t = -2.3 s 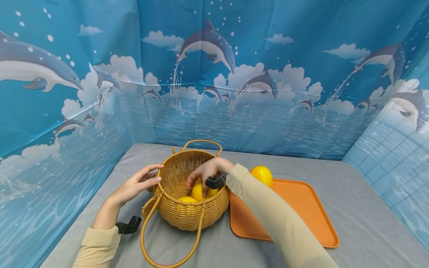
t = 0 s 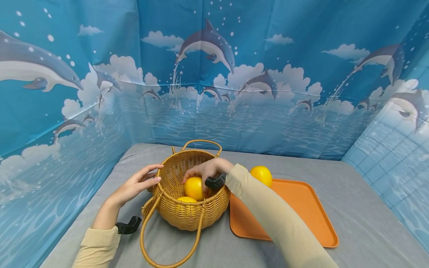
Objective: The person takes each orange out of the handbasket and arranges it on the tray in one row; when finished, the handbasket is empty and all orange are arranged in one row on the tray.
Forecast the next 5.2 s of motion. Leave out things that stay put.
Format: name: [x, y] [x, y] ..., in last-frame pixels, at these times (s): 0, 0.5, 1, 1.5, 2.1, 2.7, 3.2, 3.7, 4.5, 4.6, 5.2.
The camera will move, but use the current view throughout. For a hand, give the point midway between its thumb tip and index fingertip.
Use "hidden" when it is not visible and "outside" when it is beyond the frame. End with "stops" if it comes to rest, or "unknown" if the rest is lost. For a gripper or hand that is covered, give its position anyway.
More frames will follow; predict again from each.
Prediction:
yellow-orange orange: [196, 188] [195, 187] [196, 187] [189, 173] [216, 147] [259, 154] [277, 161] [288, 168] [291, 178] [290, 179] [287, 180]
right hand: [200, 189] [199, 186] [199, 186] [191, 171] [218, 140] [263, 149] [281, 155] [291, 163] [292, 174] [292, 175] [288, 176]

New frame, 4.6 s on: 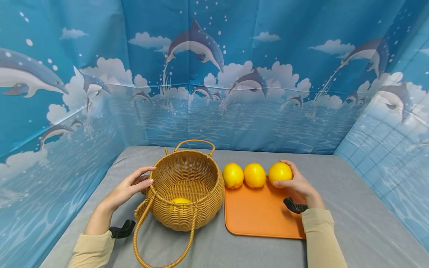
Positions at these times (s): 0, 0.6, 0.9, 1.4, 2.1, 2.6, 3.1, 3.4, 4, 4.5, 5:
right hand: [284, 171] [281, 173] [282, 172] [283, 170] [287, 167] [290, 160] [284, 157] [269, 155] [204, 138] [181, 161] [181, 181]

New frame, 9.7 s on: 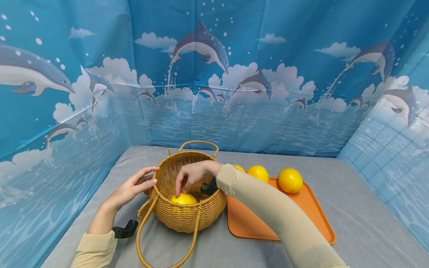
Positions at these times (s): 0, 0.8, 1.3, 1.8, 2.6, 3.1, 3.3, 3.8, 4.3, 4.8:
yellow-orange orange: [184, 201] [183, 200] [183, 198] [185, 196] [187, 194] [188, 193] [186, 192] [181, 182] [184, 165] [222, 151]
right hand: [187, 194] [186, 194] [186, 191] [189, 192] [190, 194] [190, 193] [189, 191] [184, 180] [189, 162] [228, 148]

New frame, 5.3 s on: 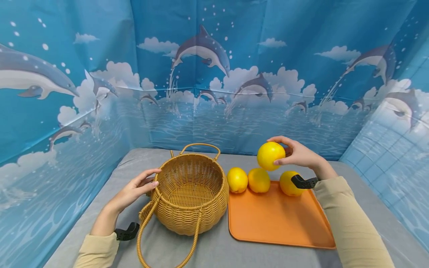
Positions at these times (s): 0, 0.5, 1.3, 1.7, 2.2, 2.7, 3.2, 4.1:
yellow-orange orange: [291, 184] [291, 184] [288, 183] [282, 183] stops
yellow-orange orange: [271, 156] [307, 165] [314, 182] [306, 185] stops
right hand: [278, 153] [313, 158] [323, 175] [320, 176] [312, 177] stops

